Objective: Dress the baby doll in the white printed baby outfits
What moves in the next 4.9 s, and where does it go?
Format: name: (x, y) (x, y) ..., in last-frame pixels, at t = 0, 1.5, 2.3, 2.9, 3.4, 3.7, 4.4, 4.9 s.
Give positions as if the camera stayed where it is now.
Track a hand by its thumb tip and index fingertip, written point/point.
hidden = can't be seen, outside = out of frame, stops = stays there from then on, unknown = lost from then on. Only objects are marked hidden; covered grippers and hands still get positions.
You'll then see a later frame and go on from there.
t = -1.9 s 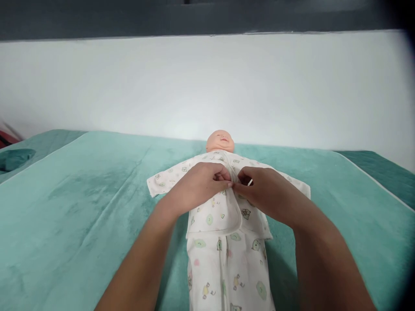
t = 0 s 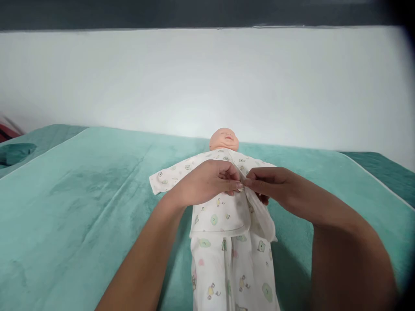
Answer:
white printed baby shirt: (230, 197) (230, 198) (230, 198) (229, 185) (226, 182) (227, 186) (226, 193) (229, 193)
left hand: (242, 184)/(241, 188) (233, 188)/(236, 183) (236, 195)/(238, 189) (191, 171)/(197, 159) (156, 186)/(156, 175) (145, 185)/(147, 174) (148, 182)/(151, 178) (150, 181)/(152, 178)
right hand: (246, 181)/(259, 198) (242, 193)/(245, 191) (239, 184)/(240, 186) (260, 172)/(257, 163) (300, 186)/(298, 183) (296, 179)/(290, 172) (230, 169)/(224, 155) (226, 170)/(223, 155)

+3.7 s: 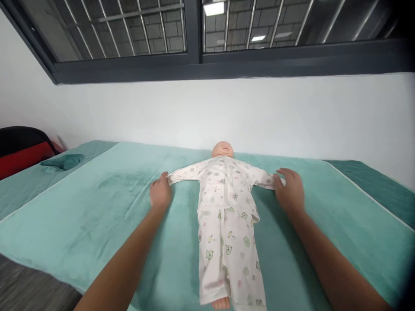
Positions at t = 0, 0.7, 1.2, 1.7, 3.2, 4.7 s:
left hand: (166, 180)/(166, 174) (168, 179)/(169, 177) (169, 178)/(170, 177) (169, 178)/(170, 176) (158, 211)/(162, 202) (95, 285)/(90, 265)
right hand: (275, 176)/(273, 171) (224, 166)/(221, 158) (222, 167)/(221, 159) (227, 258)/(218, 229) (288, 276)/(284, 267) outside/(230, 267)

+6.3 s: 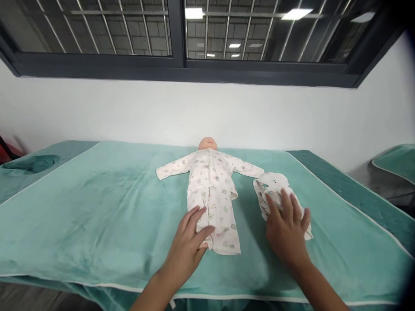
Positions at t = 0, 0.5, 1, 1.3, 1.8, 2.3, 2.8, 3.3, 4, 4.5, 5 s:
left hand: (196, 237)/(212, 230) (191, 223)/(199, 216) (206, 149)/(210, 148) (208, 148)/(212, 146) (207, 149)/(212, 146) (207, 149)/(213, 147) (206, 149)/(211, 148) (207, 152)/(212, 150) (207, 157)/(211, 154) (204, 157)/(212, 155) (202, 156)/(208, 157)
right hand: (270, 215)/(266, 196) (229, 179)/(227, 170) (213, 150)/(211, 148) (214, 149)/(210, 147) (217, 150)/(213, 147) (217, 149)/(213, 148) (215, 148)/(213, 147) (213, 147)/(214, 152) (211, 153)/(211, 153) (212, 151)/(212, 151) (211, 151)/(209, 154)

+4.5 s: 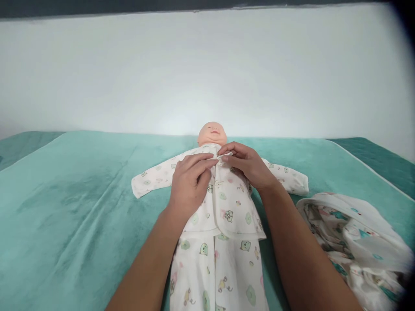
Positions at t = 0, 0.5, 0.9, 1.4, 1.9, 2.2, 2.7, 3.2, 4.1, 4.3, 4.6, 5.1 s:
baby doll: (215, 213) (215, 213) (215, 213) (215, 213) (215, 213) (215, 213) (215, 213) (215, 213) (215, 213) (216, 212) (231, 219) (217, 221)
white printed baby shirt: (217, 192) (216, 192) (215, 193) (216, 194) (216, 194) (216, 186) (214, 183) (214, 182) (182, 186) (180, 190) (188, 192) (181, 193)
left hand: (205, 168)/(221, 164) (202, 167)/(213, 169) (215, 183)/(220, 186) (214, 184)/(217, 187) (220, 180)/(211, 187) (194, 170)/(181, 178) (161, 169)/(171, 160) (169, 164)/(176, 155) (164, 165)/(172, 161) (161, 167)/(169, 159) (161, 172)/(164, 157) (170, 174)/(172, 160)
right hand: (222, 156)/(220, 155) (220, 158)/(216, 163) (226, 184)/(222, 179) (224, 184)/(220, 182) (217, 171)/(218, 176) (229, 163)/(244, 175) (233, 154)/(224, 152) (252, 158)/(242, 155) (172, 173)/(172, 167) (181, 170)/(183, 166) (192, 160)/(196, 158) (201, 149)/(197, 145)

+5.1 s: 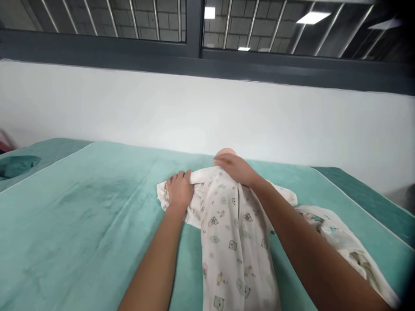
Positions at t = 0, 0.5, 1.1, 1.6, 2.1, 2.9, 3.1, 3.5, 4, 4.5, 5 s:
baby doll: (232, 214) (240, 214) (234, 212) (228, 205) (230, 214) (234, 217) stops
white printed baby shirt: (196, 199) (261, 199) (267, 206) (260, 201) (230, 200) stops
white printed baby pants: (236, 249) (236, 249) (236, 249) (236, 249) (236, 249) (231, 256) (234, 257) (235, 273) (235, 277) (238, 282) (234, 307)
left hand: (189, 181)/(190, 171) (240, 177)/(240, 174) (255, 186)/(255, 184) (244, 175)/(246, 171) (249, 184)/(249, 177) (223, 182)/(215, 177) (225, 183)/(218, 184) (225, 187)/(214, 196) (208, 226)/(203, 216) (217, 261)/(208, 231) outside/(213, 263)
right hand: (219, 163)/(214, 160) (265, 181)/(259, 173) (265, 177)/(260, 179) (273, 182)/(270, 177) (289, 181)/(293, 177) (231, 184)/(232, 176) (230, 186)/(235, 184) (239, 189)/(251, 199) (252, 234)/(256, 230) (250, 254)/(253, 243) outside/(255, 281)

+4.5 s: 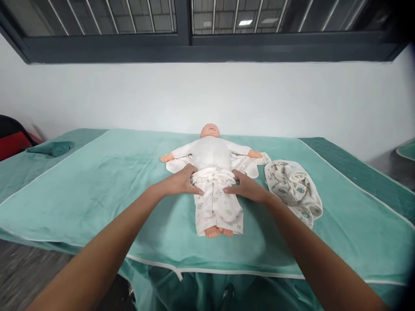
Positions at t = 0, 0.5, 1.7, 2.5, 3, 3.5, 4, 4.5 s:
baby doll: (212, 162) (212, 162) (212, 162) (212, 162) (212, 162) (212, 162) (211, 162) (156, 147)
white printed baby pants: (217, 202) (213, 213) hidden hidden (198, 245) (170, 198) (166, 199) (166, 199)
left hand: (203, 187)/(198, 175) (196, 207)/(199, 186) unknown
right hand: (225, 185)/(229, 181) (226, 216)/(226, 197) unknown

